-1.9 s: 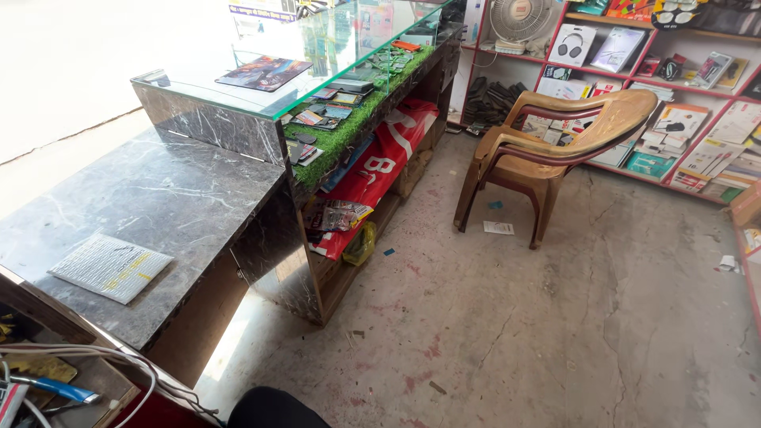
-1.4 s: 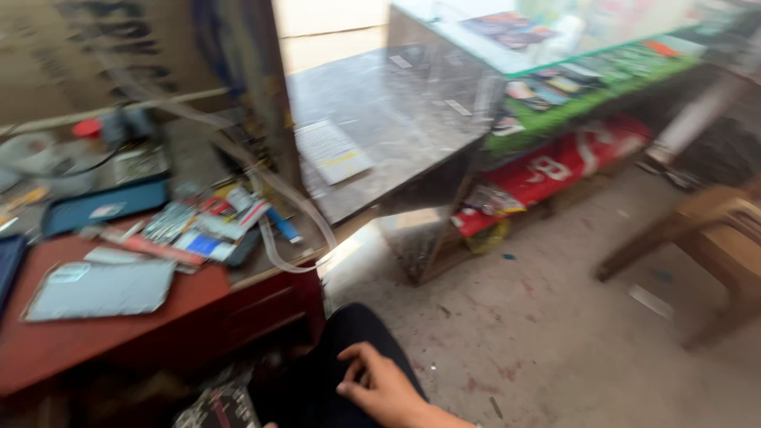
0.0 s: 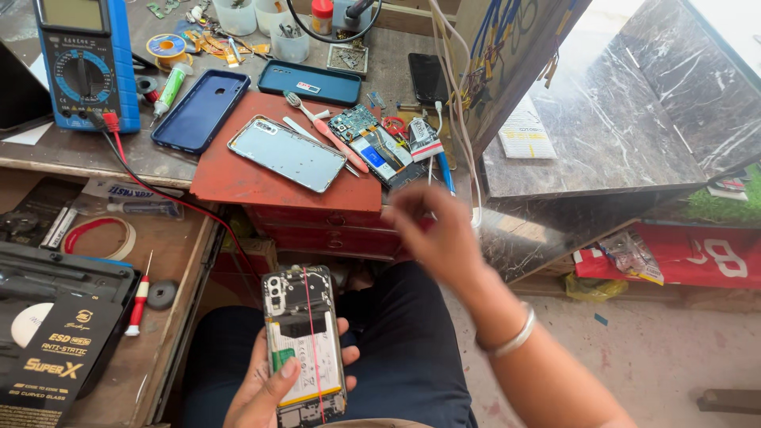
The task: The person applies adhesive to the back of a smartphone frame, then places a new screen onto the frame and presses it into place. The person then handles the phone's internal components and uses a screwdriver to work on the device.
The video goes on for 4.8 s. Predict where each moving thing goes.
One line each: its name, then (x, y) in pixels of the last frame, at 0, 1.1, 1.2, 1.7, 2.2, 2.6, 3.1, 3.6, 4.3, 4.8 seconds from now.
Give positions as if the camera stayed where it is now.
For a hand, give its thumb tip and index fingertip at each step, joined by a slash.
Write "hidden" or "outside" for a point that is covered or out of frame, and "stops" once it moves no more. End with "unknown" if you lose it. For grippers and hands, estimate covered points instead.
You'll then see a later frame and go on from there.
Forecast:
opened smartphone with white battery and pink band: (304, 347) (321, 358) (323, 358) (314, 356) (307, 350) (307, 344) (292, 333) (244, 319) (242, 252) (248, 277)
disassembled phone with blue label and teal circuit board: (377, 149) (393, 137) (391, 146) (383, 150) (387, 155) (381, 143) stops
red and cream precision screwdriver: (140, 297) (140, 297) (140, 297) (140, 297) (140, 297) (140, 297) (140, 297) (140, 297) (172, 274) (377, 280)
left hand: (295, 353)/(300, 304) (308, 368)/(311, 317) (313, 368)/(318, 316) (303, 362)/(314, 322) (295, 356)/(304, 315) (295, 352)/(304, 308) (278, 342)/(291, 299) (218, 329)/(243, 279) (223, 258)/(239, 220) (218, 294)/(246, 243)
right hand: (389, 216)/(398, 202) (411, 161)/(411, 136) (405, 173)/(408, 146) (397, 191)/(403, 159) (399, 199)/(403, 162) (377, 224)/(369, 210) (356, 326)/(340, 315) (164, 264)/(141, 262) (212, 254)/(200, 251) (376, 311)/(364, 300)

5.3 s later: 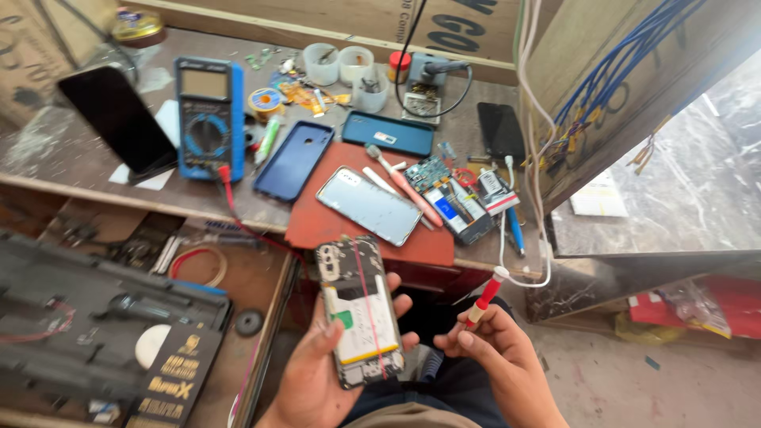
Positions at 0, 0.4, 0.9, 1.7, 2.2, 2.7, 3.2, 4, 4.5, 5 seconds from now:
opened smartphone with white battery and pink band: (359, 311) (292, 158) (297, 139) (313, 139) (336, 143) stops
red and cream precision screwdriver: (479, 309) (446, 188) (403, 165) (415, 160) (399, 160) (391, 166) stops
left hand: (334, 315)/(358, 264) (270, 157)/(287, 128) (275, 138)/(292, 117) (290, 134)/(313, 117) (326, 148)/(340, 121) (333, 170)/(341, 121) (333, 169)/(341, 123) (339, 177)/(340, 122) stops
right hand: (466, 335)/(462, 322) (416, 209)/(426, 181) (386, 180)/(421, 132) (398, 174)/(441, 126) (378, 169)/(423, 127) (372, 177)/(412, 136) stops

